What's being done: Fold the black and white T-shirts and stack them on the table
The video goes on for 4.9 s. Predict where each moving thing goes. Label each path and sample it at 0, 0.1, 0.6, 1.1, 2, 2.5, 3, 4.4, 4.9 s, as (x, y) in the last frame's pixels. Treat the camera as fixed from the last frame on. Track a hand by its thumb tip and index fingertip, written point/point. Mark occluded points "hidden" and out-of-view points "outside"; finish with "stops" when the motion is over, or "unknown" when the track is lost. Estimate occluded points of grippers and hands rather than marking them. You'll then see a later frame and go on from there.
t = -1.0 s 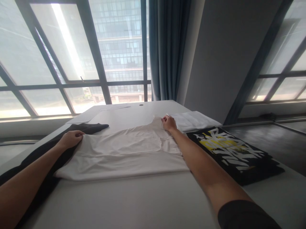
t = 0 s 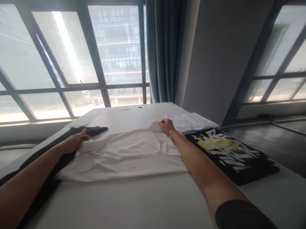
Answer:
white T-shirt: (128, 155) (127, 155) (126, 154) (128, 157) (129, 160) (130, 159) (131, 158) (127, 158) (122, 156)
right hand: (160, 123)/(160, 123) (159, 124)/(160, 125) (162, 129)/(160, 123) (164, 127)/(161, 124) (179, 142)/(177, 138) (185, 147)/(178, 142) (182, 142)/(182, 140) (168, 124)/(168, 120) (139, 131)/(143, 127)

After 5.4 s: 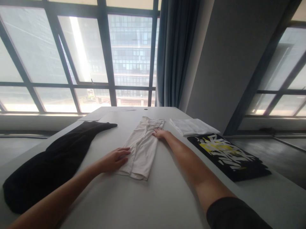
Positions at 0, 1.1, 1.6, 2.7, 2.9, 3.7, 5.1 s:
white T-shirt: (142, 148) (157, 150) (158, 151) (158, 149) (158, 150) (157, 152) (163, 162)
left hand: (128, 158)/(132, 153) (145, 172)/(140, 174) (140, 167)/(143, 169) (147, 168)/(149, 163) (139, 170)/(144, 163) (133, 183)/(141, 176) (144, 152)/(145, 148)
right hand: (151, 133)/(153, 130) (173, 171)/(169, 165) (180, 173)/(179, 171) (156, 161)/(156, 161) (156, 162)/(156, 161) (181, 170)/(172, 167) (179, 145)/(176, 143)

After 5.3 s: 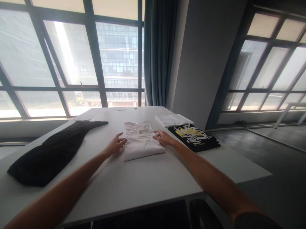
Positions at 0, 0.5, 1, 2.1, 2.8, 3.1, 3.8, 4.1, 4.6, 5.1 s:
white T-shirt: (142, 141) (143, 141) (143, 139) (140, 137) (142, 140) (142, 140) (141, 140) (138, 141) (137, 141) (135, 140)
left hand: (129, 137)/(125, 133) (130, 147)/(129, 136) (129, 134)/(129, 129) (145, 147)/(145, 139) (132, 144)/(130, 138) (126, 155)/(131, 148) (129, 134)/(128, 138) (126, 137)/(123, 133) (124, 143)/(123, 138) (137, 143)/(136, 137)
right hand: (151, 136)/(152, 132) (153, 140)/(152, 135) (154, 138)/(151, 131) (145, 140)/(143, 134) (154, 138)/(152, 134) (162, 144)/(155, 141) (154, 133)/(154, 133) (148, 137)/(149, 130) (149, 139)/(147, 134) (135, 139)/(134, 134)

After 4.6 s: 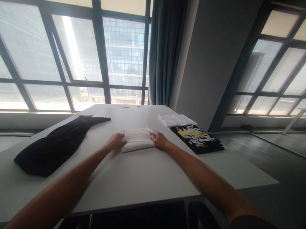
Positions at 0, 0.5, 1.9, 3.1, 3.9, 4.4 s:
white T-shirt: (138, 139) (136, 138) (138, 136) (132, 138) (154, 133) (191, 132)
left hand: (125, 141)/(125, 136) (139, 141)/(138, 135) (135, 146)/(141, 141) (125, 135)/(121, 130) (123, 136)/(119, 134) unknown
right hand: (151, 138)/(149, 133) (137, 137)/(136, 132) (144, 131)/(145, 127) (141, 135)/(142, 130) (164, 123)/(160, 119) (201, 122)/(201, 117)

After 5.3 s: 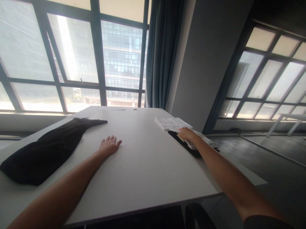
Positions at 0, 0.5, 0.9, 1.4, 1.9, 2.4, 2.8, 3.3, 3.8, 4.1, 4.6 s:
black T-shirt with pink lettering: (49, 149) (49, 149) (49, 149) (49, 149) (50, 148) (106, 136) (111, 140) (117, 138) (119, 137) (120, 135) (131, 141)
left hand: (121, 141)/(116, 137) (121, 141)/(116, 137) (120, 141)/(116, 137) (109, 134)/(106, 133) (86, 136)/(83, 139) (137, 141)/(139, 140) (117, 143)/(112, 132) (102, 135)/(103, 130) (100, 135)/(101, 126) (119, 140)/(119, 133) (134, 142)/(135, 138)
right hand: (178, 135)/(177, 133) (174, 140)/(173, 133) (176, 136)/(174, 131) (154, 137)/(154, 134) (155, 138)/(155, 136) (149, 142)/(147, 135) (142, 148)/(137, 146) (162, 132)/(159, 132) (163, 135)/(160, 133) (155, 139)/(154, 136) (148, 139)/(145, 135)

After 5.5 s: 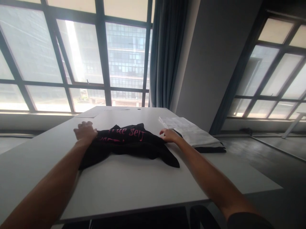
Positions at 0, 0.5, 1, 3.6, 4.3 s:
black T-shirt with pink lettering: (128, 142) (131, 143) (132, 143) (123, 150) (124, 150)
left hand: (97, 127)/(92, 124) (127, 148)/(125, 134) (111, 139)/(112, 138) (82, 133)/(77, 137) (98, 129)/(99, 127)
right hand: (160, 137)/(159, 136) (161, 132)/(161, 131) (156, 150)/(160, 150) (160, 132)/(164, 132) (158, 125)/(161, 126)

